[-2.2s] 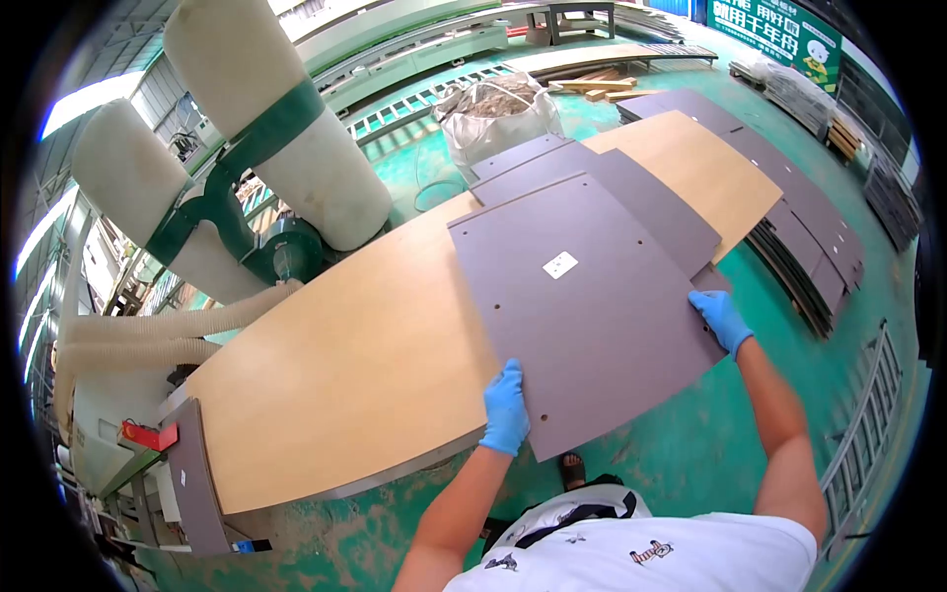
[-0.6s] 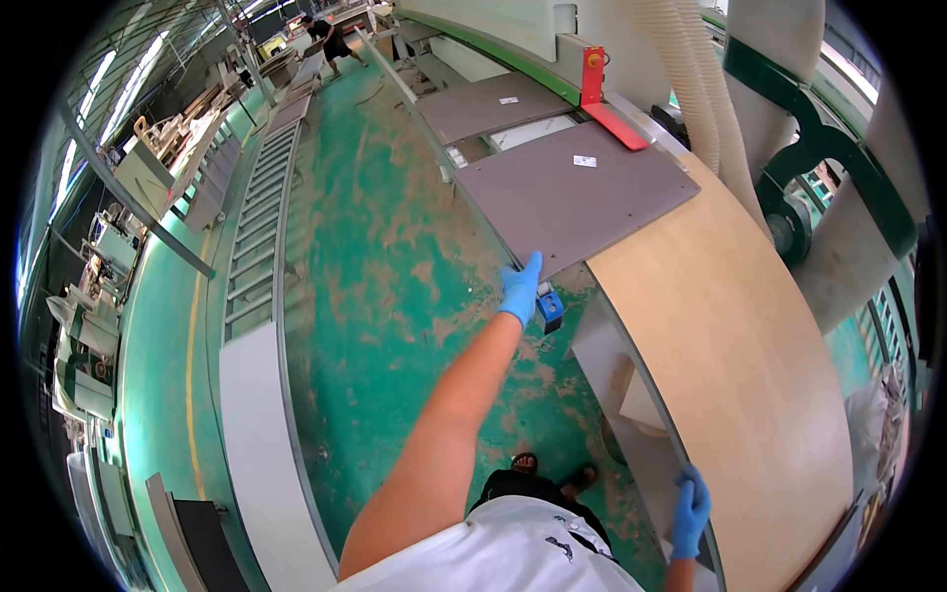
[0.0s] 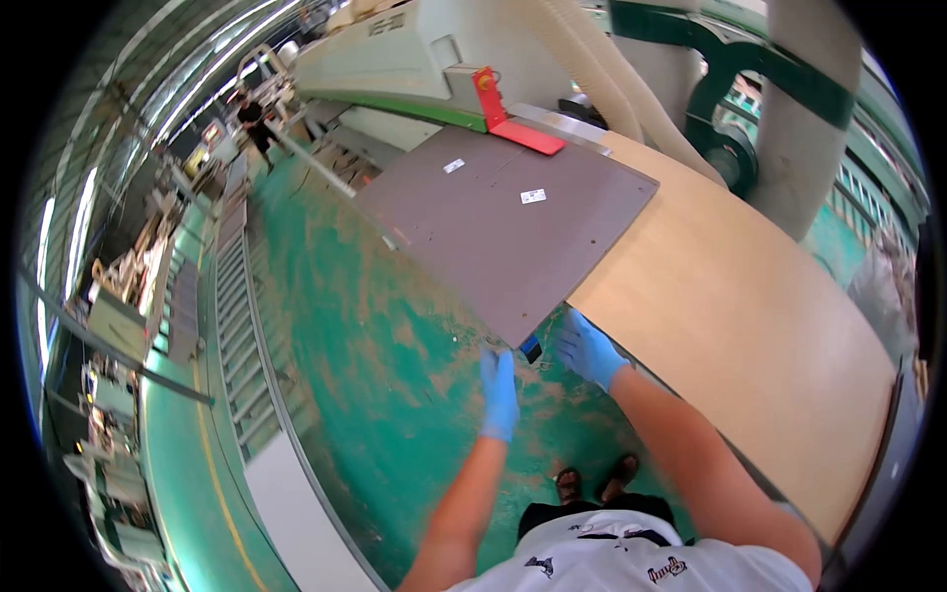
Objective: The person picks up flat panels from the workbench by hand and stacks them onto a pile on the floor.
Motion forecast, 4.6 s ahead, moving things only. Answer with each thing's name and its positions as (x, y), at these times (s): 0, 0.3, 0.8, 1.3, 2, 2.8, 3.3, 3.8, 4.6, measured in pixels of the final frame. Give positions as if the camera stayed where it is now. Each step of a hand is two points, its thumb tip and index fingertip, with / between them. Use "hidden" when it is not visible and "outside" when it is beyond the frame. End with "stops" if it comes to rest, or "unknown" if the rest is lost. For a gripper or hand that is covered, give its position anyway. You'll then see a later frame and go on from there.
grey-purple drilled panel with label: (533, 229) (574, 257) (729, 407) hidden hidden hidden hidden hidden hidden
grey-purple grooved panel with label: (419, 181) (419, 181) (419, 181) (419, 181) (419, 181) (419, 181) (593, 269) (642, 307) (799, 453)
left hand: (507, 360)/(500, 356) (494, 400)/(505, 394) (550, 426)/(582, 430) (810, 514)/(806, 511) unknown
right hand: (569, 314)/(554, 325) (576, 327)/(564, 327) (753, 490)/(736, 487) unknown

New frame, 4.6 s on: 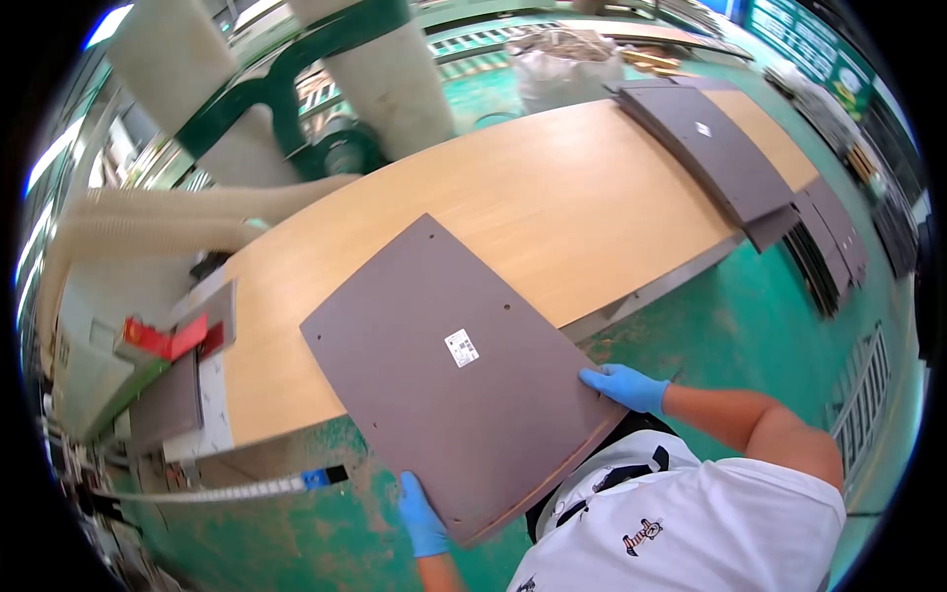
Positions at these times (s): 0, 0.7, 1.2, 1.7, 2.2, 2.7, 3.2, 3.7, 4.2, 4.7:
grey-purple grooved panel with label: (456, 370) (604, 245) (633, 197) (681, 164) (681, 164) (681, 164) (681, 164) (681, 164) (681, 164) hidden
long wide grey-purple panel: (166, 403) (166, 403) (166, 403) (166, 403) (166, 403) (220, 381) (292, 385) (396, 376) (649, 214) (736, 186)
left hand: (402, 476)/(413, 461) (523, 285)/(534, 295) (588, 247)/(581, 262) (426, 412)/(437, 415) (398, 479)/(411, 474) (345, 470)/(360, 462) (311, 452)/(322, 438) (365, 454)/(379, 431) (480, 283)/(491, 259) (638, 157)/(638, 163)
right hand: (581, 377)/(580, 391) (705, 285)/(704, 306) (721, 222)/(728, 214) (622, 249)/(616, 225) (338, 370)/(324, 340) (327, 372)/(316, 341) (548, 362)/(546, 344) (700, 378)/(696, 365) (775, 362)/(767, 352) (798, 320)/(797, 317)

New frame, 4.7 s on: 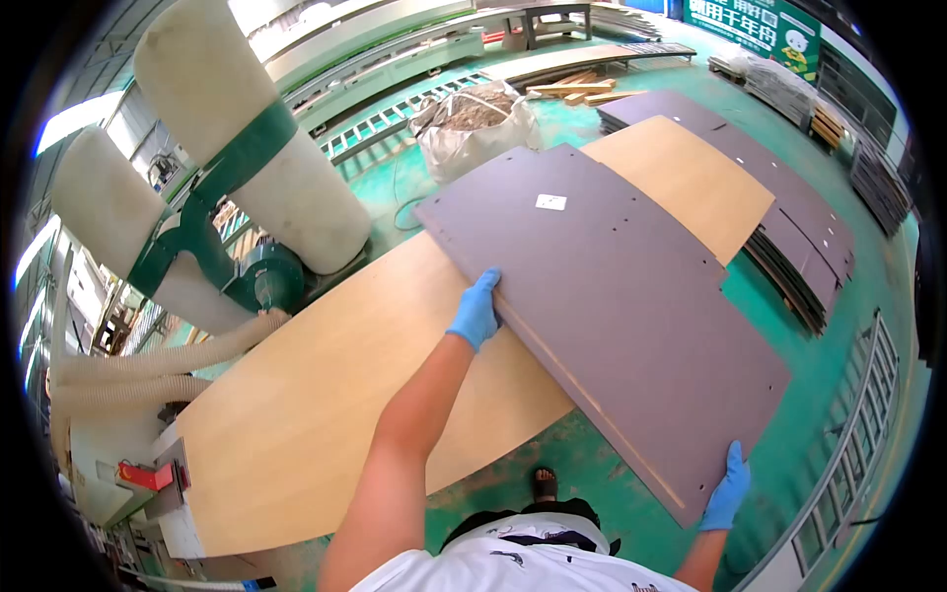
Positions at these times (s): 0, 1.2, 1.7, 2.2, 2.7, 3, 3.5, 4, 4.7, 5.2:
long wide grey-purple panel: (614, 303) hidden hidden hidden (607, 248) stops
long narrow grey-purple panel: hidden (174, 504) (178, 497) (199, 502) (294, 511) (334, 515) (501, 443) (614, 284) (435, 405) (435, 405)
left hand: (495, 269)/(504, 271) (303, 587)/(311, 579) outside (304, 586)/(313, 576) (309, 544)/(317, 533) (346, 545)/(357, 528) (442, 445)/(466, 424) (545, 411)/(567, 394) (308, 586)/(314, 574) outside
right hand: (739, 444)/(744, 428) (304, 525)/(305, 523) (219, 473)/(206, 457) (273, 490)/(258, 472) (464, 505)/(470, 499) (528, 523)/(534, 495) (651, 545)/(650, 500) (706, 367)/(691, 352) (357, 534)/(373, 544) (265, 579)/(273, 577)

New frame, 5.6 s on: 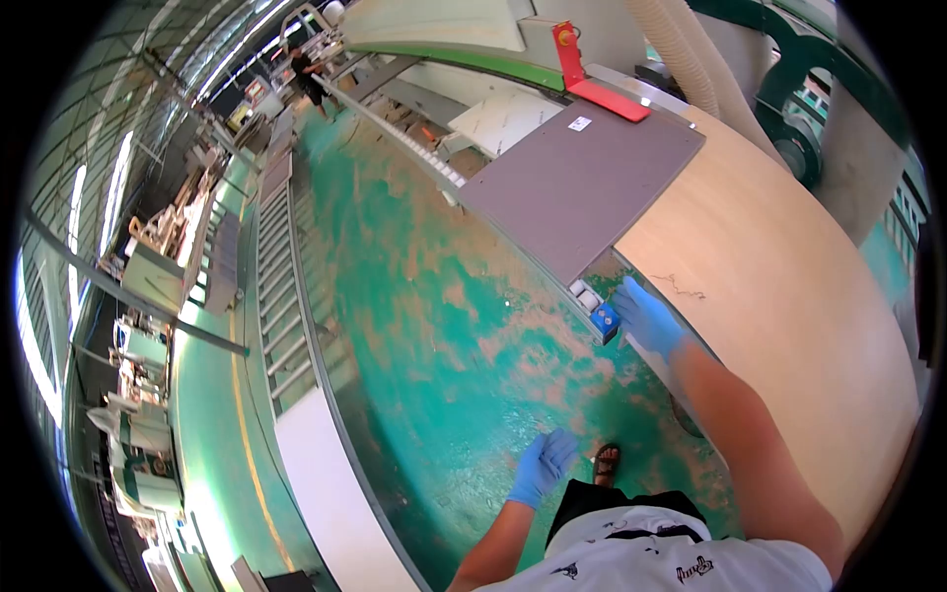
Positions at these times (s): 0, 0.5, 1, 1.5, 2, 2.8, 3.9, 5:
grey-purple drilled panel with label: (580, 185) (616, 195) (755, 328) (868, 493) hidden hidden hidden hidden
plain grey-purple drilled panel: (382, 77) (382, 77) (382, 77) (382, 77) (382, 77) (382, 77) (382, 77) (600, 169)
left hand: (542, 436)/(561, 431) (535, 425)/(554, 417) (535, 362)/(571, 369) (766, 452)/(760, 450) unknown
right hand: (629, 282)/(617, 290) (624, 262)/(609, 261) (764, 423)/(746, 417) (813, 560)/(794, 561) unknown

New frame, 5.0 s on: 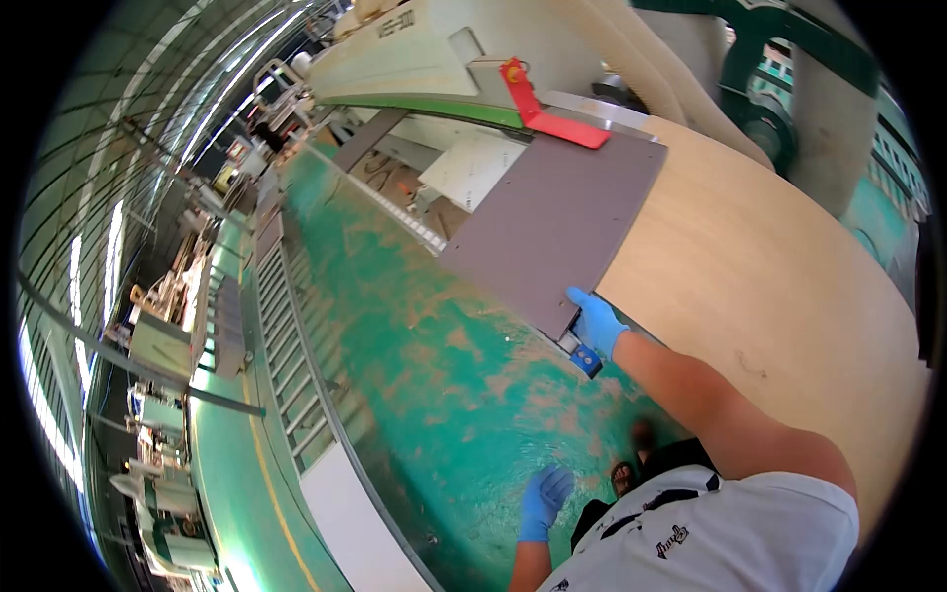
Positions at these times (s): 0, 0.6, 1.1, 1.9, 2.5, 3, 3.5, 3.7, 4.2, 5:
plain grey-purple drilled panel: (555, 222) (714, 405) hidden hidden hidden hidden hidden hidden hidden hidden
plain grey-purple drilled panel: (370, 138) (370, 138) (370, 138) (370, 138) (370, 138) (370, 138) (370, 138) (370, 138) (551, 282) (780, 573)
left hand: (539, 473)/(554, 466) (557, 433)/(584, 432) (805, 498)/(805, 489) unknown
right hand: (572, 291)/(563, 291) (766, 462)/(749, 462) unknown

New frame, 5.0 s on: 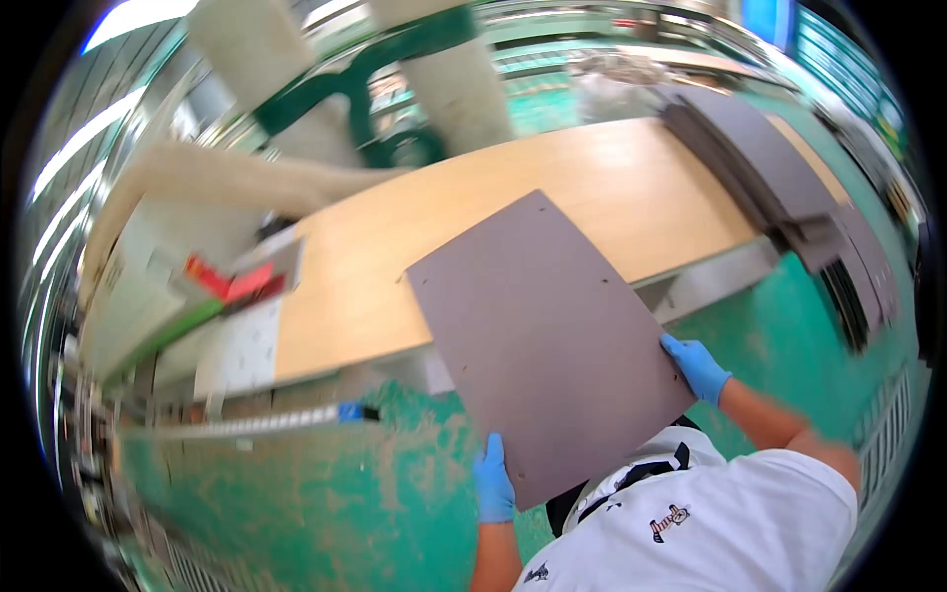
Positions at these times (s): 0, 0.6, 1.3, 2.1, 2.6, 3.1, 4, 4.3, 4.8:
plain grey-purple drilled panel: (547, 343) (824, 176) (786, 155) (768, 143) (768, 143) hidden hidden hidden hidden
grey-purple rectangular panel with label: (181, 369) (181, 369) (181, 369) (181, 369) (181, 369) (181, 369) (238, 290) (257, 286) (308, 283)
left hand: (496, 433)/(503, 424) (759, 203)/(758, 214) (703, 262)/(703, 272) (557, 449)/(563, 451) (527, 544)/(532, 542) (536, 531)/(538, 530) (514, 526)/(522, 523) (489, 512)/(497, 512) (431, 428)/(442, 424)
right hand: (664, 338)/(657, 357) (847, 214)/(839, 219) (807, 185)/(809, 170) (703, 211)/(693, 216) (523, 325)/(517, 329) (364, 365)/(350, 361) (276, 330)/(265, 311) (295, 326)/(285, 308) (399, 323)/(380, 300)

